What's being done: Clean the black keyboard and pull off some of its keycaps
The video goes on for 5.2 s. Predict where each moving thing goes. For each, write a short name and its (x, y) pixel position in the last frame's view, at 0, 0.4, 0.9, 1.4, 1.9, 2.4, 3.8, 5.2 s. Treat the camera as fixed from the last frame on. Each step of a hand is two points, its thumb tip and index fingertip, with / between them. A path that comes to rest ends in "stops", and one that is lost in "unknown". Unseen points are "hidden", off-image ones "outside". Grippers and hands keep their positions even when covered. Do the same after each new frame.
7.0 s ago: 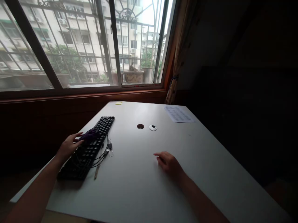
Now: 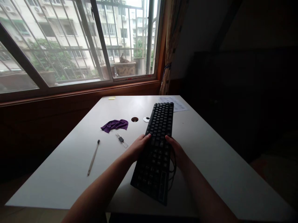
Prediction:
black wired keyboard: (157, 144) (158, 146) (157, 145) (156, 145) (155, 146) (156, 146) (155, 141) (124, 128)
purple cloth: (115, 125) (115, 125) (115, 125) (115, 125) (115, 125) (112, 124) (106, 124) (106, 124)
wire keycap puller: (121, 139) (115, 141) (108, 144) (99, 143) (98, 143) stops
left hand: (151, 134)/(152, 137) (131, 141)/(132, 136) (110, 153)/(112, 149) (100, 155)/(101, 150) (107, 141)/(111, 136) (121, 131)/(120, 124) (137, 163)/(145, 156) (108, 138)/(105, 133)
right hand: (166, 135)/(158, 135) (166, 136)/(161, 138) (164, 137)/(160, 137) (164, 137)/(159, 140) (163, 137)/(159, 140) (163, 137)/(160, 139) (165, 137)/(158, 136) (144, 162)/(142, 152)

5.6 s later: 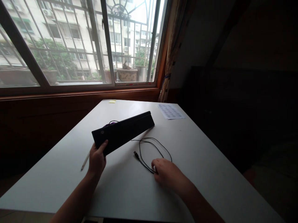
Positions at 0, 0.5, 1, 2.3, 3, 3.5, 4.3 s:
black wired keyboard: (124, 132) (124, 133) (127, 141) (134, 145) (142, 138) (141, 134) (140, 134)
left hand: (109, 140)/(105, 137) (105, 141)/(101, 139) (100, 147)/(100, 146) (104, 146)/(106, 145) (112, 137)/(114, 138) (110, 137)/(112, 138) (109, 136)/(112, 137)
right hand: (158, 173)/(154, 171) (170, 156)/(170, 156) (183, 102)/(184, 102) (153, 129)/(150, 125) (144, 145)/(143, 135) (134, 143)/(137, 128) (134, 145)/(136, 129)

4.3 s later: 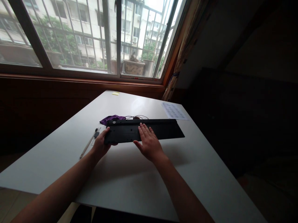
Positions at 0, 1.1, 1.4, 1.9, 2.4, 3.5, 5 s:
black wired keyboard: (142, 131) (143, 129) (145, 126) (148, 126) (156, 88) (154, 134) (141, 148)
left hand: (111, 129)/(113, 129) (110, 129)/(112, 130) (109, 129)/(109, 129) (107, 126)/(114, 127) (120, 134)/(124, 135) (119, 132)/(123, 133) (115, 135)/(112, 137)
right hand: (135, 140)/(139, 125) (147, 137)/(153, 123) (155, 137)/(151, 125) (158, 131)/(152, 122) (171, 119)/(173, 112) (158, 135)/(160, 132) (177, 150)/(176, 144)

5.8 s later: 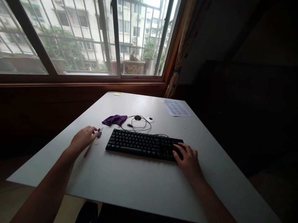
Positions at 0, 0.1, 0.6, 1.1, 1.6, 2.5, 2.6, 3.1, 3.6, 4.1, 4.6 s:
black wired keyboard: (144, 145) (144, 145) (144, 145) (144, 145) (144, 145) (147, 144) (145, 148) (142, 155) (143, 148) stops
thin wooden-handled brush: (89, 147) (89, 147) (92, 140) (90, 137) (90, 137) (96, 140) (93, 141) (91, 150) (94, 146) (124, 144) (142, 140)
left hand: (99, 132)/(98, 132) (98, 136)/(96, 136) (97, 137)/(93, 139) (97, 137)/(95, 134) (95, 131)/(95, 134) (102, 131)/(100, 135) (99, 132)/(96, 137) (102, 137)/(99, 141) (104, 136)/(102, 141) (125, 135)/(128, 137) (140, 138)/(142, 141)
right hand: (175, 151)/(175, 145) (176, 151)/(176, 145) (171, 152)/(171, 144) (176, 150)/(174, 144) (177, 150)/(175, 144) (183, 149)/(186, 141) (182, 150)/(186, 141) (177, 150)/(179, 142) (173, 139)/(172, 133) (159, 146)/(155, 148) (151, 148)/(149, 145)

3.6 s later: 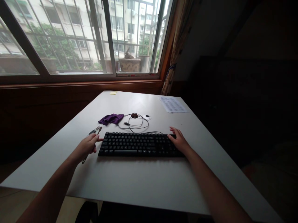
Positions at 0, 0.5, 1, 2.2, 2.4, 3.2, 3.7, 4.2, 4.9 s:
thin wooden-handled brush: (91, 146) (121, 141) (139, 137) (153, 131) (160, 128) (150, 128) (123, 128) (133, 129) (164, 132)
left hand: (101, 136)/(99, 140) (122, 133)/(125, 135) (137, 135)/(140, 138) (105, 132)/(105, 132) (107, 132)/(108, 133) (110, 133)/(111, 131) (112, 136)/(111, 128) (113, 136)/(112, 131) (112, 136)/(112, 131)
right hand: (170, 135)/(169, 129) (156, 142)/(152, 144) (148, 145)/(146, 142) (161, 137)/(160, 137) (168, 134)/(167, 134) (160, 131)/(157, 130) (132, 129)/(127, 127) (145, 130)/(138, 129) (173, 132)/(169, 132)

